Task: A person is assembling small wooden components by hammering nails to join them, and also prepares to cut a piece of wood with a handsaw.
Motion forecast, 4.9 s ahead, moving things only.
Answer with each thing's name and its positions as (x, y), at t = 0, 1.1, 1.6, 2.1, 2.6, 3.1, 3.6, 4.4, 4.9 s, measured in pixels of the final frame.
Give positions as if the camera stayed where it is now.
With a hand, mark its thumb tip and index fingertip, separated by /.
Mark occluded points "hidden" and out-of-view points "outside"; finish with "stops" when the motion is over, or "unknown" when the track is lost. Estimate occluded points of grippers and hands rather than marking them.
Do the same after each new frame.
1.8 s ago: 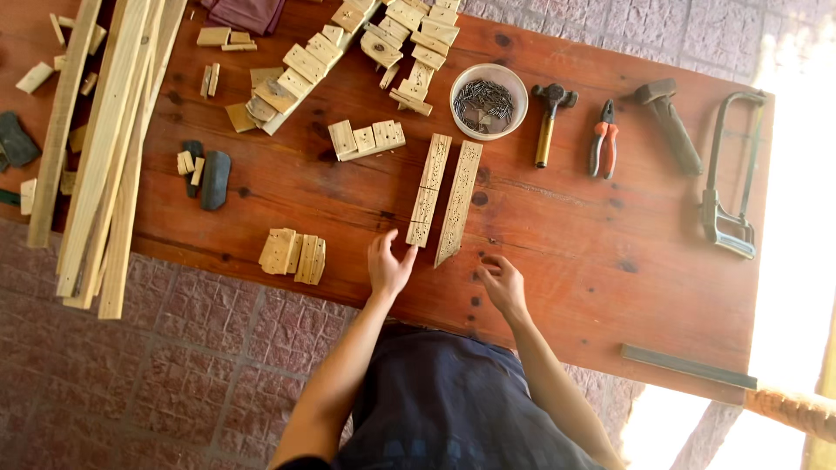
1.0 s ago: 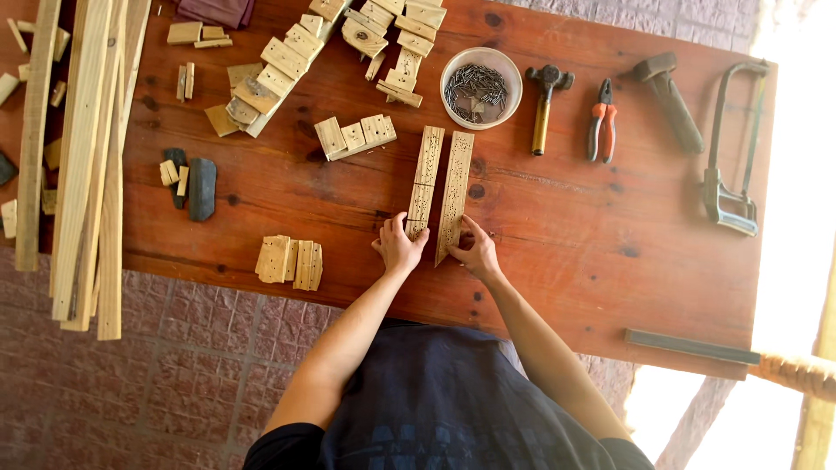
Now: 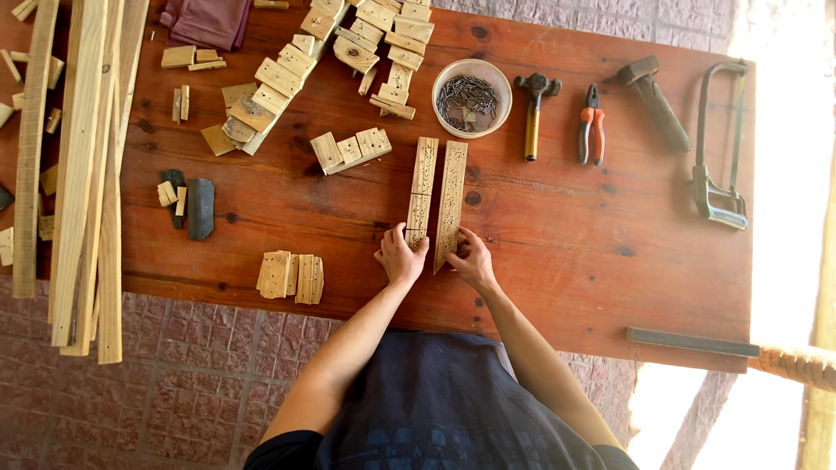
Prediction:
small flat wooden slat: (278, 274) (278, 274) (278, 274) (274, 274) (352, 214) (439, 175) (447, 152) stops
left hand: (427, 241)/(404, 225) (305, 312)/(304, 311) (276, 306)/(266, 304) (267, 298)/(259, 294) (327, 232)/(319, 214) (419, 186)/(414, 166) (430, 161)/(424, 144) (433, 153)/(429, 134) (458, 120)/(445, 103)
right hand: (444, 257)/(458, 227) (333, 277)/(331, 273) (299, 261)/(291, 251) (292, 261)/(283, 250) (373, 227)/(379, 217) (457, 195)/(459, 186) (468, 161)/(468, 156) (469, 153)/(470, 149) (477, 124)/(478, 116)

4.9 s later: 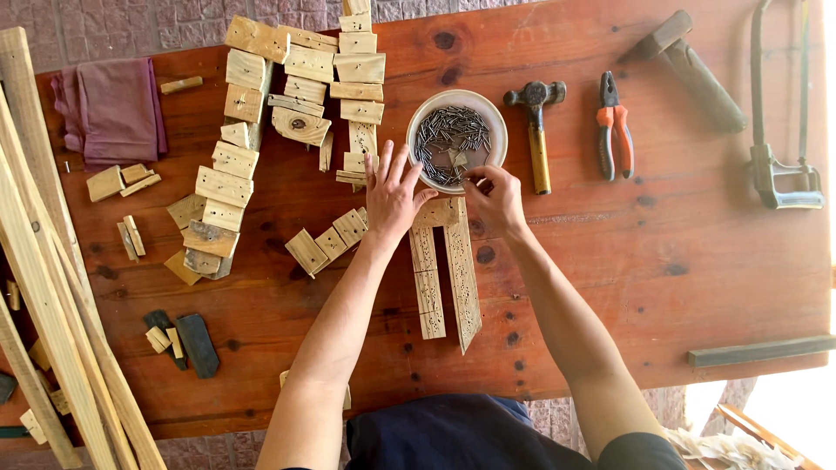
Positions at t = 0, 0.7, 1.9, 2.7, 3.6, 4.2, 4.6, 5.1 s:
small metal nail: hidden hidden hidden (478, 201) (453, 208) (449, 211) (450, 209) (456, 212)
left hand: (441, 190)/(421, 166) (442, 186)/(424, 170) (426, 251)/(418, 236) (432, 271)/(426, 263) (450, 218)/(451, 206) (449, 218)/(450, 209) (448, 215)/(451, 210) (458, 214)/(457, 214)
right hand: (466, 184)/(465, 174) (447, 169)/(446, 171) (443, 169)/(442, 171) (474, 205)/(473, 197) (458, 212)/(455, 211) (454, 217)/(449, 216) (462, 224)/(453, 214) (511, 193)/(516, 182)

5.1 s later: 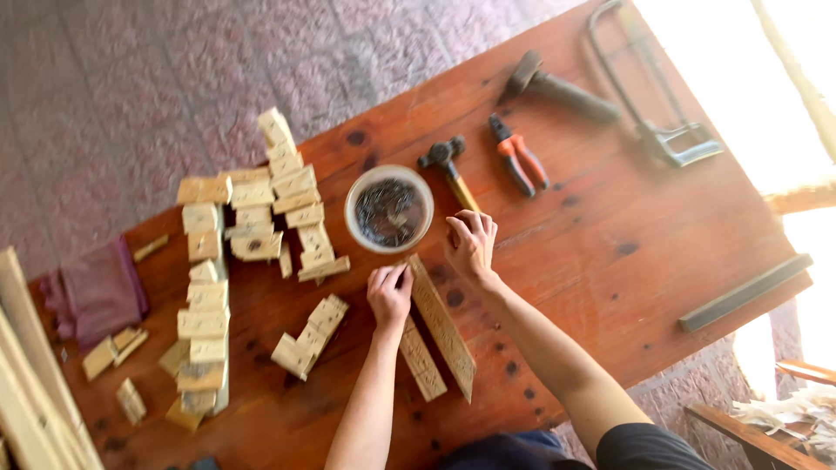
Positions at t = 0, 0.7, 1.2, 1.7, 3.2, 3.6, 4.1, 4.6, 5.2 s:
ball-peen hammer with yellow handle: (453, 174) (451, 169) (451, 258) (427, 265) stops
right hand: (446, 232)/(444, 222) (458, 193)/(463, 191) (452, 286)/(459, 283) (438, 291)/(444, 284) stops

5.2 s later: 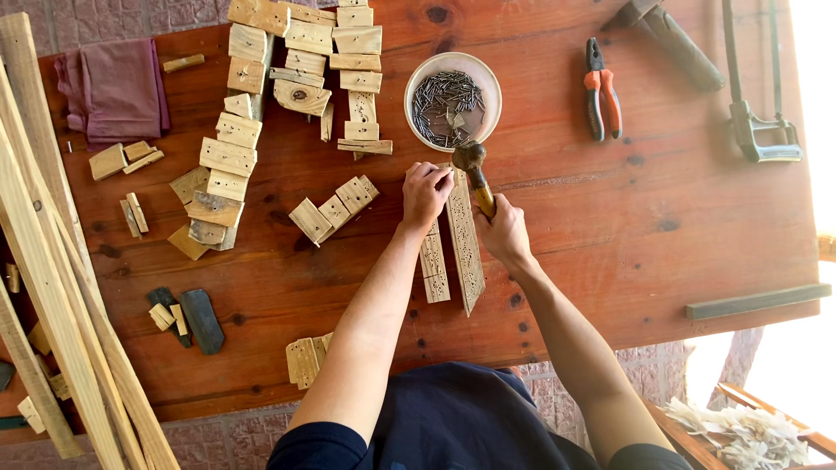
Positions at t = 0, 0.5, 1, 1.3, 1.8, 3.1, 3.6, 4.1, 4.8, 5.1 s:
ball-peen hammer with yellow handle: (477, 180) (475, 182) (482, 175) (478, 180) (483, 175) (504, 214) (513, 202) (513, 197) (519, 196) (527, 204)
left hand: (451, 171)/(451, 171) (452, 170)/(452, 172) (457, 178)/(446, 159) (459, 180)/(447, 157) (459, 183)/(449, 161) (457, 174)/(452, 175) (488, 207)/(486, 200) (503, 240)/(508, 230) (470, 199)/(472, 192) (438, 161)/(428, 144)
right hand: (477, 211)/(485, 206) (476, 212)/(485, 208) (478, 210)/(484, 207) (476, 211)/(482, 209) (477, 212)/(486, 210) (503, 239)/(508, 243) (515, 228)/(523, 218) (517, 227)/(536, 211) (500, 212)/(507, 199) (457, 179)/(456, 172)

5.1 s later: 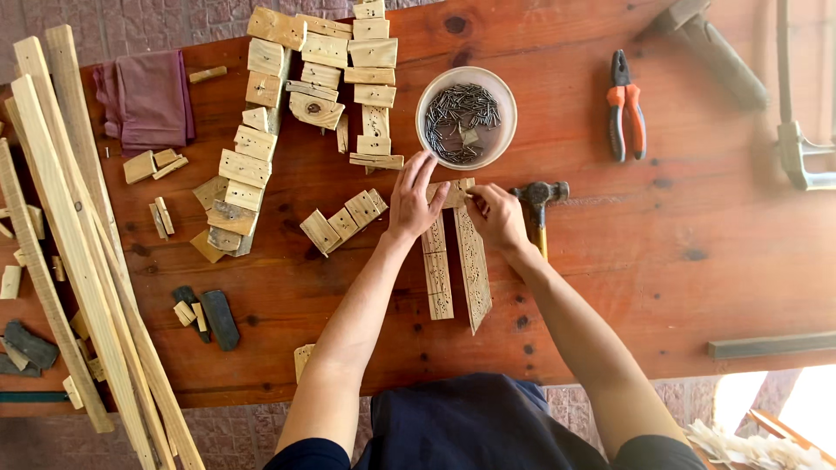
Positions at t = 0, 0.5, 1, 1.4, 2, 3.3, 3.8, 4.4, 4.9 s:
small metal nail: hidden hidden hidden (436, 137) (440, 197) (422, 196) (420, 196) hidden hidden
left hand: (447, 180)/(438, 161) (432, 175)/(431, 146) (432, 188)/(423, 153) (443, 205)/(417, 171) (439, 213)/(425, 176) (424, 214)/(424, 181) (423, 215)/(423, 181) (463, 221)/(456, 197) (517, 263)/(514, 230)
right hand: (467, 198)/(466, 191) (438, 139)/(433, 130) (438, 138)/(438, 133) (437, 146)/(439, 138) (444, 197)/(441, 195) (422, 197)/(422, 193) (421, 201)/(419, 198) (500, 246)/(503, 236) (533, 241)/(549, 234)

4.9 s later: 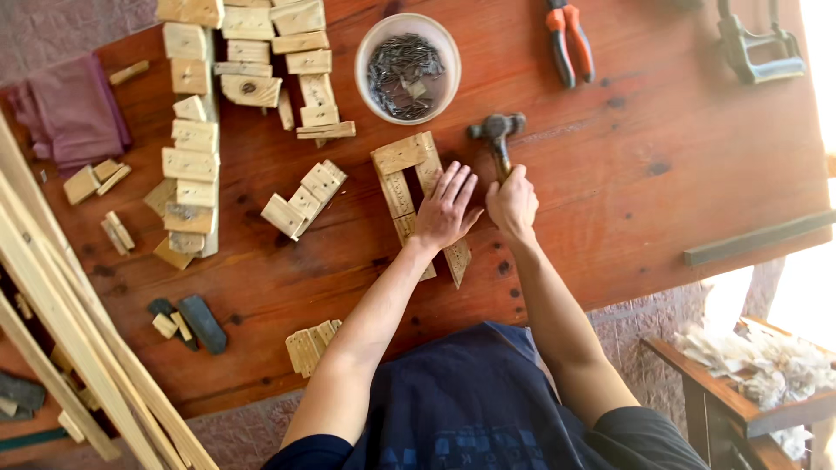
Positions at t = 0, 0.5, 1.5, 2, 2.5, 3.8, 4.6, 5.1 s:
ball-peen hammer with yellow handle: (502, 155) (417, 169) (414, 170) (410, 166) (406, 171) (468, 218) (502, 192) (495, 156)
left hand: (485, 208)/(475, 176) (379, 166)/(369, 158) (385, 164)/(384, 163) (392, 169)/(370, 155) (393, 174)/(371, 156) (398, 178)/(363, 162) (476, 274)/(473, 265) (497, 229)/(489, 212)
right hand: (499, 185)/(513, 176) (413, 203)/(427, 209) (408, 203)/(422, 205) (408, 200)/(420, 202) (408, 204)/(421, 203) (454, 248)/(460, 254) (499, 229)/(507, 226) (498, 191)/(511, 169)

